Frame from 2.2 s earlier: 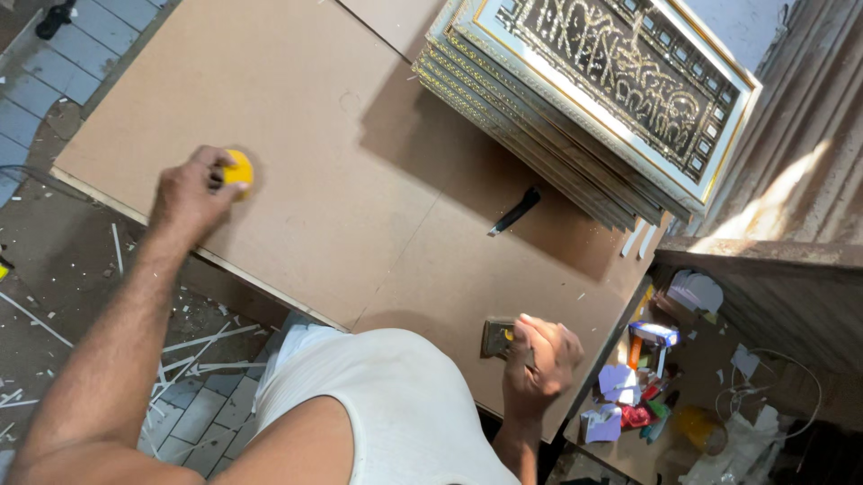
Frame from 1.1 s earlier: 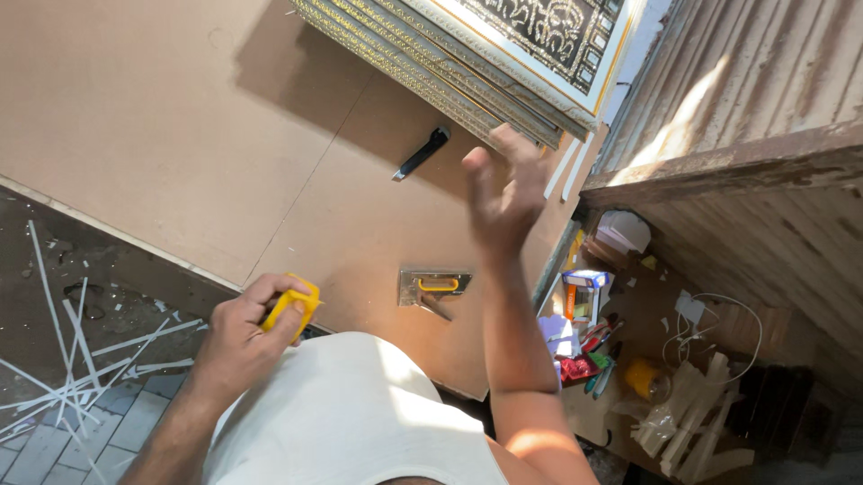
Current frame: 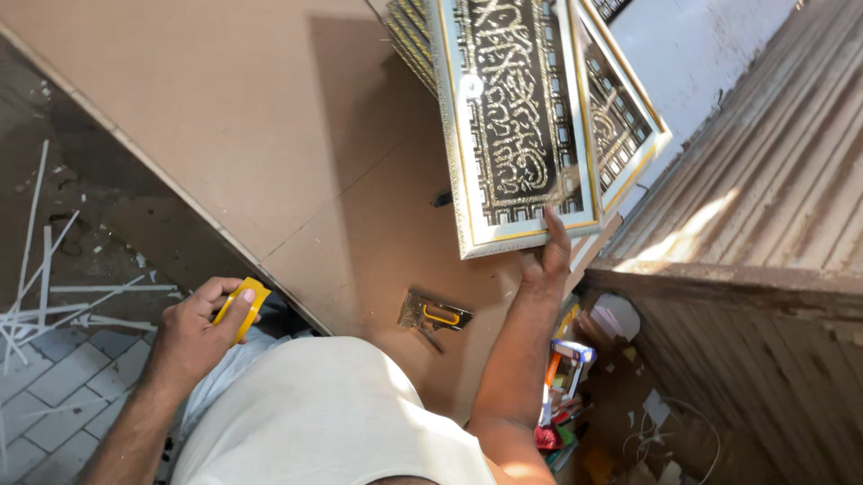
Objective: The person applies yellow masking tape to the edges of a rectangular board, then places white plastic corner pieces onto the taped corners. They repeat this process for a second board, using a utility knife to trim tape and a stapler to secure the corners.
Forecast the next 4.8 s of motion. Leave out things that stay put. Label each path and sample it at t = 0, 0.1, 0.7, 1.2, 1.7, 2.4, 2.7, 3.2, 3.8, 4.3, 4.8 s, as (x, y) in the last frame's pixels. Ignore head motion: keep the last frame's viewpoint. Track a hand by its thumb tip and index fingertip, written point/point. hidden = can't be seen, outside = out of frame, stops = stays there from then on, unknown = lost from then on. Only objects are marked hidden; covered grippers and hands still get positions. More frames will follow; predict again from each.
yellow tape roll: (240, 309) (241, 311) (220, 328) (222, 322) (282, 303) (261, 338) (260, 329) (259, 327) (258, 325) (261, 320) (264, 313)
rectangular picture frame with board backing: (515, 92) (496, 82) (306, 127) (223, 169) (234, 171) stops
black utility knife: (442, 199) (442, 199) (442, 199) (442, 199) (442, 199) (442, 199) (442, 199) (442, 199) (442, 199) (462, 195) (390, 241)
left hand: (249, 294)/(248, 289) (248, 298)/(245, 292) (225, 314)/(226, 310) (230, 309)/(230, 308) (294, 300)/(287, 288) (279, 327)/(275, 312) (283, 307)/(279, 313) (278, 306)/(276, 312) (279, 302)/(274, 311) (281, 296)/(276, 302) (282, 288)/(276, 298)
right hand: (550, 212)/(545, 196) (520, 219)/(516, 212) (380, 239)/(386, 209) (311, 278)/(258, 260) (303, 296)/(301, 284) (370, 230)/(376, 229) (366, 220)/(370, 219) (366, 222)/(371, 219) (324, 256)/(325, 229) (414, 201)/(432, 170) (364, 243)/(365, 237)

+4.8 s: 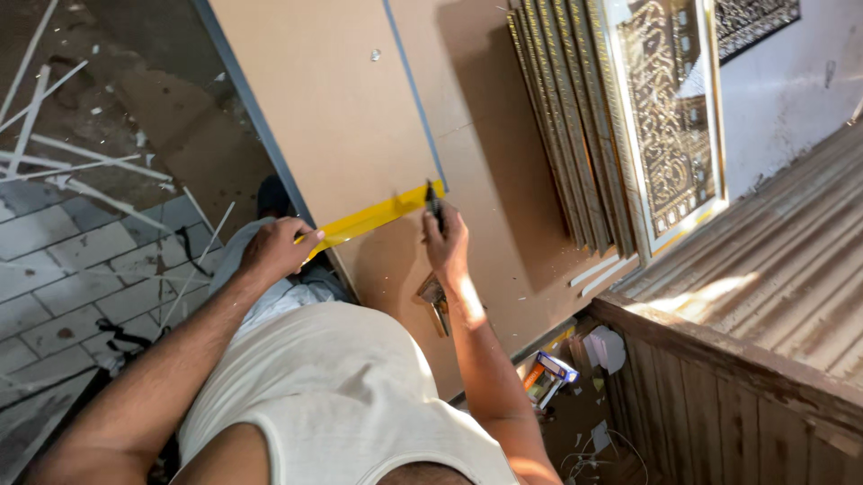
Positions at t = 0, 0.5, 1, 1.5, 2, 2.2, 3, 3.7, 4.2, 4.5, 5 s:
yellow tape roll: (305, 245) (294, 246) (290, 244) (291, 196) (299, 200) (298, 201) (330, 215) (378, 226) (298, 142) (176, 4) outside
rectangular picture frame with board backing: (324, 81) (324, 81) (324, 81) (324, 81) (324, 81) (324, 81) (311, 73) (340, 90) stops
black utility knife: (434, 209) (326, 249) (347, 251) (388, 118) stops
left hand: (331, 226)/(319, 234) (311, 223)/(308, 223) (304, 218)/(302, 217) (342, 218)/(319, 186) (329, 232)/(330, 206) (324, 224)/(331, 206) (350, 246)/(369, 221) (377, 241)/(397, 221) (291, 166)/(351, 146) (185, 38)/(212, 37) outside
right hand: (426, 207)/(425, 200) (318, 257)/(333, 248) (346, 262)/(355, 260) (351, 216)/(325, 197) (418, 191)/(393, 172) (427, 186)/(407, 167) (510, 166)/(523, 147) (394, 246)/(424, 236) (316, 170)/(318, 174) (364, 262)/(365, 264) (383, 260)/(384, 264)

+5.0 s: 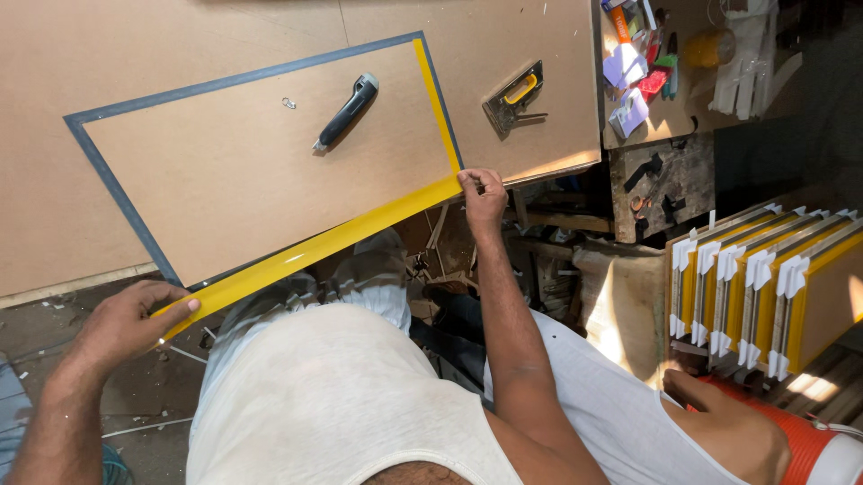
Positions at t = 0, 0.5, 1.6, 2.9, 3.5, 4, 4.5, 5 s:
yellow tape roll: (167, 318) (167, 303) (154, 306) (152, 300) (143, 309) (138, 312) (76, 329) (100, 266)
black utility knife: (345, 115) (345, 115) (345, 115) (345, 115) (174, 277) (225, 348) (226, 188) (226, 188)
left hand: (196, 303)/(184, 304) (194, 289)/(169, 292) (177, 287)/(175, 291) (178, 284)/(174, 284) (157, 289)/(155, 283) (142, 291)/(141, 287) (112, 312)/(81, 289) (190, 288)/(146, 254)
right hand: (460, 166)/(463, 165) (453, 162)/(456, 161) (447, 165)/(453, 164) (410, 152)/(444, 112) (190, 288)/(167, 251) (205, 342)/(199, 323) (185, 265)/(145, 253) (236, 264)/(200, 258)

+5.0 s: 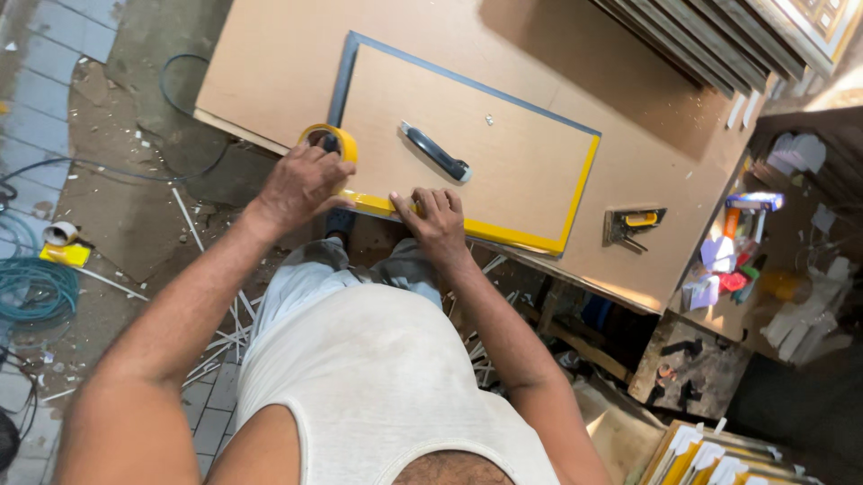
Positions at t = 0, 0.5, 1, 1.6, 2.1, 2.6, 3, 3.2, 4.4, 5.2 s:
yellow tape roll: (328, 148) (342, 161) (329, 158) (324, 164) (322, 182) (388, 243) (370, 227) (348, 239) (323, 211) (321, 208)
black utility knife: (436, 152) (436, 152) (436, 152) (436, 152) (436, 152) (436, 152) (436, 152) (436, 152) (436, 152) (417, 168)
left hand: (361, 204)/(365, 161) (354, 208)/(367, 181) (340, 194)/(359, 173) (336, 202)/(354, 174) (352, 199)/(331, 164) (407, 238)/(389, 224) (387, 224)/(362, 205) (364, 230)/(342, 218) (332, 192)/(335, 204) (332, 186)/(332, 203)
right hand: (397, 209)/(386, 188) (562, 249)/(565, 229) (420, 218)/(413, 197) (435, 224)/(436, 202) (590, 228)/(597, 216) (413, 232)/(409, 212) (383, 195)/(395, 191) (393, 78)/(411, 81) (347, 38)/(363, 49) (368, 167)/(375, 94)

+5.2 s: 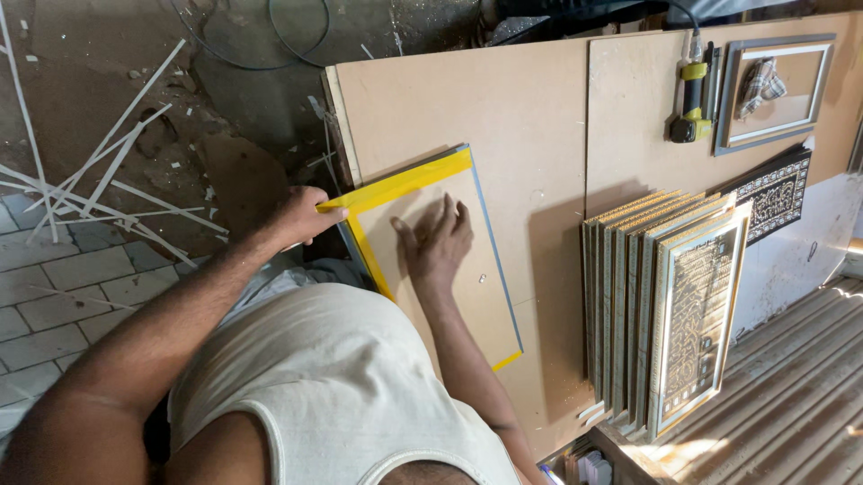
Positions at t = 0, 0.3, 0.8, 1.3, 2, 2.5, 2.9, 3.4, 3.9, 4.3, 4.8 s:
yellow tape roll: (328, 207) (323, 210) (324, 210) (306, 202) (324, 196) (330, 196) (330, 194) (426, 271) (474, 310) (479, 278) (472, 279)
black utility knife: (419, 257) (411, 256) (358, 243) (413, 254) (449, 259) stops
left hand: (356, 205)/(337, 213) (352, 209)/(336, 212) (351, 211)/(342, 211) (324, 207)/(312, 188) (361, 210)/(347, 185) (363, 204)/(342, 174) (358, 204)/(343, 169) (433, 283)/(437, 260) (472, 330)/(484, 319) (477, 297)/(485, 286) (476, 294)/(499, 280)
right hand: (392, 221)/(450, 191) (399, 256)/(408, 251) (355, 254)/(361, 227) (402, 260)/(414, 241) (383, 213)/(370, 190) (451, 159)/(450, 147) (338, 241)/(362, 203) (454, 301)/(467, 292) (475, 328)/(485, 322) (485, 293)/(491, 296) (477, 294)/(476, 298)

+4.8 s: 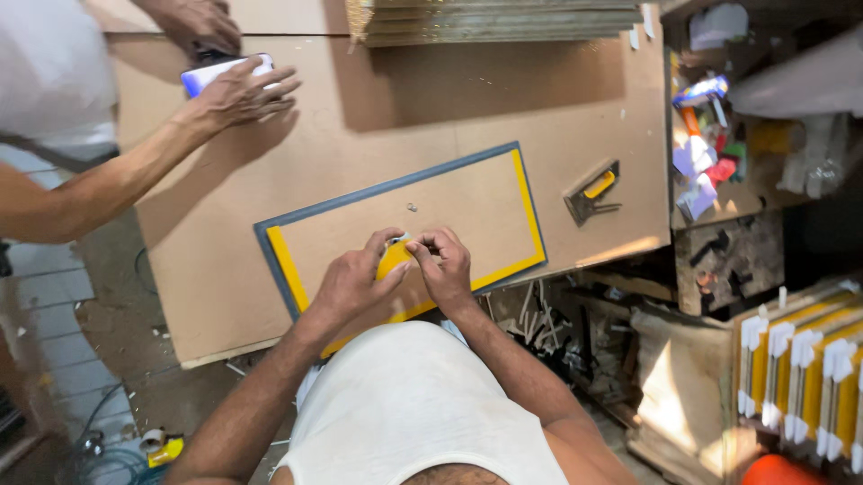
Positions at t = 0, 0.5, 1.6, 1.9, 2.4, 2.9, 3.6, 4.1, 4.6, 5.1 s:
yellow tape roll: (394, 259) (298, 227) (318, 213) (261, 231) (264, 229) (295, 212) (259, 232) stops
left hand: (406, 270)/(397, 231) (309, 230)/(298, 216) (315, 213)/(313, 211) (317, 209)/(313, 207) (320, 214)/(319, 210) (322, 216)/(321, 183) (269, 241)/(264, 229) (271, 241)/(264, 225) stops
right hand: (415, 242)/(420, 243) (520, 162)/(524, 163) (515, 149)/(527, 140) (443, 183)/(468, 146) (461, 175)/(509, 136) (462, 173)/(507, 137) (460, 173)/(504, 139) (460, 172)/(506, 138) (286, 256)/(342, 198) (379, 304)/(370, 261)

